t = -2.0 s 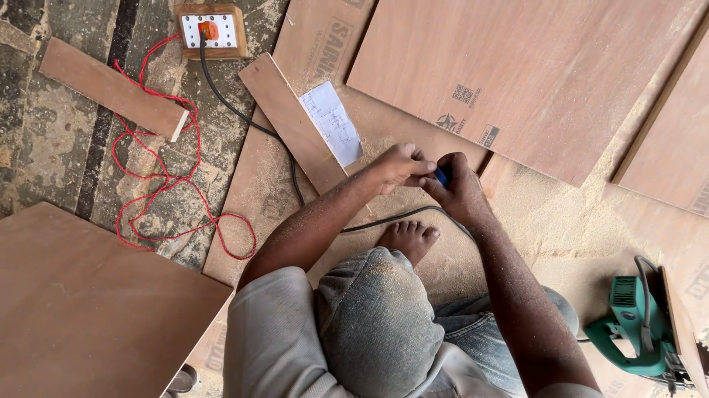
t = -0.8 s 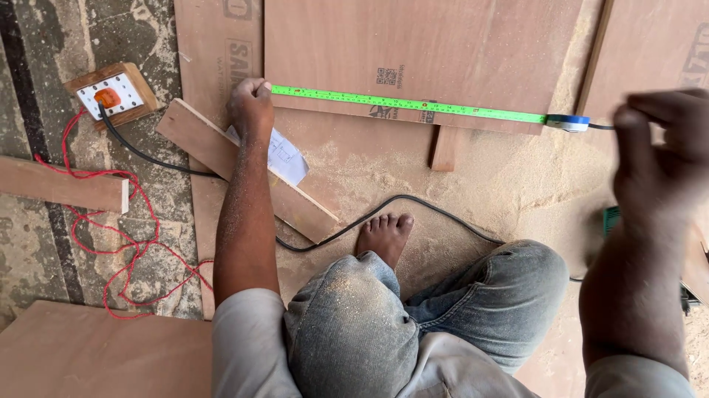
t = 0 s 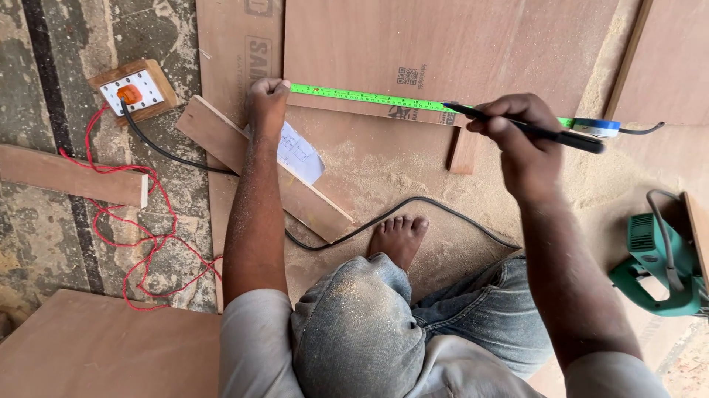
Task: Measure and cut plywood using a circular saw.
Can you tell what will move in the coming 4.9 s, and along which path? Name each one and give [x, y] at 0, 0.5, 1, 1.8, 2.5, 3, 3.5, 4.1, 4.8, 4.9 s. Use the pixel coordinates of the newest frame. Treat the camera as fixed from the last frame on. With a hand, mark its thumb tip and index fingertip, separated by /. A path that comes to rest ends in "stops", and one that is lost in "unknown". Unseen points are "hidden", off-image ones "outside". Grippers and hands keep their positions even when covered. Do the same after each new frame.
blue and white tape measure with green blade: [596, 127] [596, 135] [593, 135] [578, 120] outside outside outside outside stops
black pen with blue end: [526, 128] [464, 112] [461, 113] [580, 127] outside outside outside outside outside outside
left hand: [286, 81]/[283, 87] [286, 85]/[286, 92] [287, 87]/[286, 95] [286, 82]/[285, 88] outside outside outside outside stops
right hand: [498, 122]/[498, 116] [437, 109]/[434, 103] [435, 109]/[432, 103] [559, 126]/[563, 113] outside outside outside outside outside outside

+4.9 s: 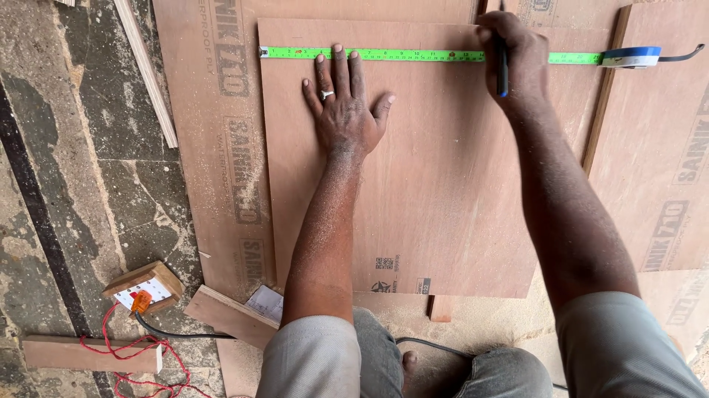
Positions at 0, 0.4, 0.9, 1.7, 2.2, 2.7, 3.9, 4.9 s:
blue and white tape measure with green blade: [631, 57] [614, 68] [581, 323] [517, 333] stops
black pen with blue end: [502, 66] [605, 86] [574, 346] outside [514, 259] [614, 261] hidden hidden
large plywood panel with QR stamp: [418, 159] [418, 159] [418, 159] [418, 159] [377, 201] [483, 250] outside outside
short plywood strip with pale end: [92, 354] [92, 354] [92, 354] [92, 354] [92, 354] [92, 354] [92, 354] [73, 351]
left hand: [389, 93]/[351, 52] [393, 96]/[353, 53] [377, 110]/[332, 74] [361, 247]/[333, 189] [235, 228]/[202, 227] [318, 219]/[296, 201] [325, 311]/[320, 301] [134, 341]/[149, 339]
right hand: [485, 33]/[484, 20] [607, 66]/[612, 65] [563, 331]/[564, 322] outside [508, 249]/[527, 247] [605, 248]/[622, 247] unknown

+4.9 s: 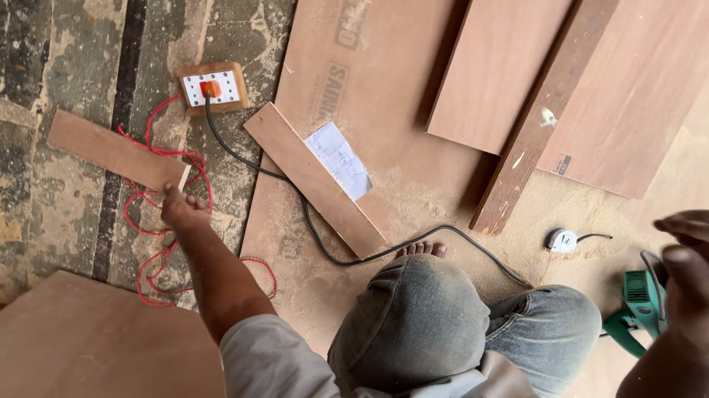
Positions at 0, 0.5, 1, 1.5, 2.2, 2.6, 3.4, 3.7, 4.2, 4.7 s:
large plywood panel with QR stamp: [571, 88] [571, 88] [571, 88] [704, 81] [571, 103] stops
short plywood strip with pale end: [119, 151] [358, 29] [492, 10] outside hidden hidden hidden hidden hidden hidden
left hand: [163, 187]/[176, 193] [318, 124]/[309, 118] [448, 65]/[436, 41] [456, 63]/[454, 46] [515, 116]/[524, 65] [513, 118]/[521, 65] [516, 120]/[527, 69] [515, 120]/[527, 68] [514, 121]/[522, 71] [527, 125]/[562, 79]

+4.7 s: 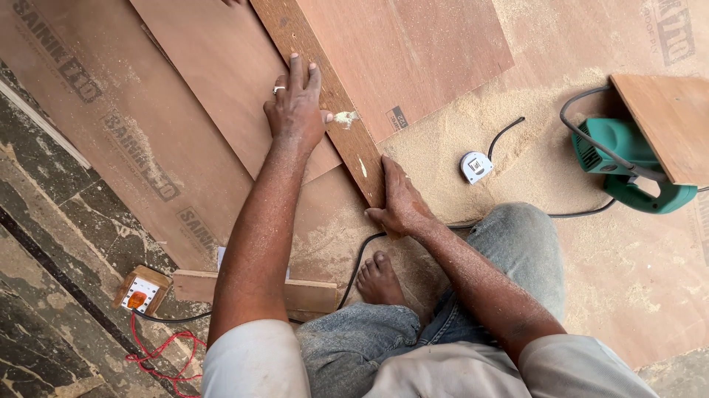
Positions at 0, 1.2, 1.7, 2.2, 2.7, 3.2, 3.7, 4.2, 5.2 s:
long dark wooden straightedge: [327, 99] [312, 69] [316, 99] [318, 116] [318, 114] [314, 110] [311, 90] [309, 85] [295, 53]
green circular saw with plywood base: [636, 153] [627, 149] [666, 85] [426, 132] [423, 155] [425, 155] [415, 123] [392, 86] outside
left hand: [329, 115]/[304, 58] [352, 137]/[309, 68] [356, 147]/[310, 81] [357, 154]/[313, 89] [358, 156]/[315, 91] [358, 156]/[317, 94] [363, 151]/[319, 93] [366, 158]/[327, 100] [363, 147]/[328, 93]
right hand: [369, 215]/[388, 156] [641, 168]/[608, 166] [657, 116]/[695, 79] [445, 170]/[456, 148] [433, 199]/[444, 176] [431, 195]/[443, 183] [423, 164]/[434, 154] [401, 122]/[410, 111] outside

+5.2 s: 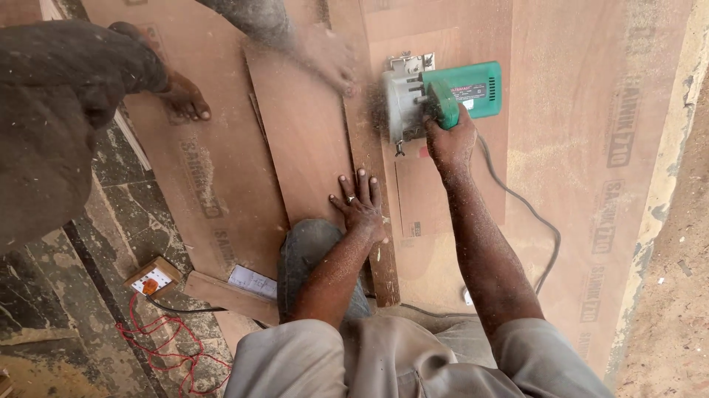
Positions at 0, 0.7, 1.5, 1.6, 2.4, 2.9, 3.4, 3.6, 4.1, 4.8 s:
blue and white tape measure with green blade: [468, 296] [468, 296] [468, 296] [468, 296] [468, 296] [468, 296] [468, 296] [465, 297] [466, 296] [335, 330]
large plywood panel with QR stamp: [382, 133] [382, 133] [382, 133] [382, 133] [311, 135] [313, 253] [324, 315] [308, 332] stops
long dark wooden straightedge: [366, 149] [361, 106] [346, 128] [339, 140] [410, 163] hidden hidden hidden hidden hidden
green circular saw with plywood base: [438, 97] outside [571, 232] [567, 234] [504, 289] stops
left hand: [386, 241]/[371, 176] [382, 226]/[370, 160] [362, 210]/[345, 136] [354, 213]/[341, 140] [296, 213]/[287, 203] [290, 260]/[286, 232] [263, 285]/[260, 279] [280, 286]/[276, 280] [339, 294]/[337, 285] [349, 311]/[352, 281]
right hand: [428, 120]/[440, 106] outside [560, 220]/[550, 224] [551, 226]/[543, 229] [395, 230]/[437, 212] [395, 285]/[392, 254] [413, 276]/[414, 272] [449, 280]/[469, 268] [461, 283]/[476, 269] [345, 311]/[346, 296]

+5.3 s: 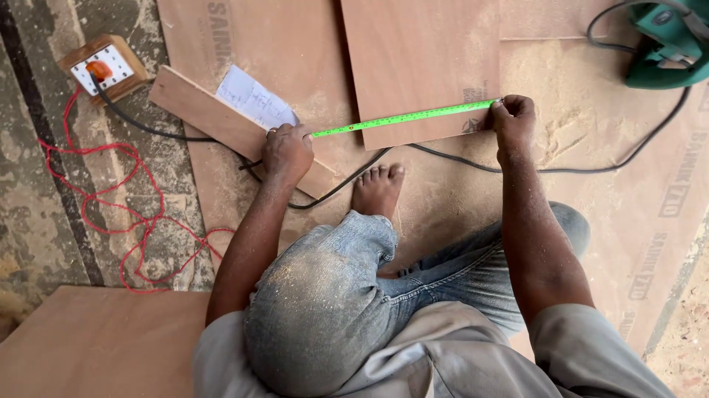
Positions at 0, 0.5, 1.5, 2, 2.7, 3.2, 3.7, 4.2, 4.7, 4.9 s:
blue and white tape measure with green blade: [297, 137] [300, 131] [68, 71] [291, 51] [376, 30] [326, 74] [259, 168] [255, 157] [249, 157] [244, 156]
large plywood panel with QR stamp: [423, 66] [423, 66] outside outside outside outside stops
left hand: [311, 140]/[306, 134] [312, 133]/[303, 122] outside outside/[298, 13] outside [336, 36]/[336, 35] [296, 137]/[274, 122] [298, 142]/[274, 114] [293, 144]/[264, 112] [290, 146]/[261, 112]
right hand: [495, 104]/[502, 100] [505, 96]/[507, 99] [467, 77]/[468, 63] outside outside [510, 71]/[509, 20] [444, 97]/[434, 76] outside outside outside

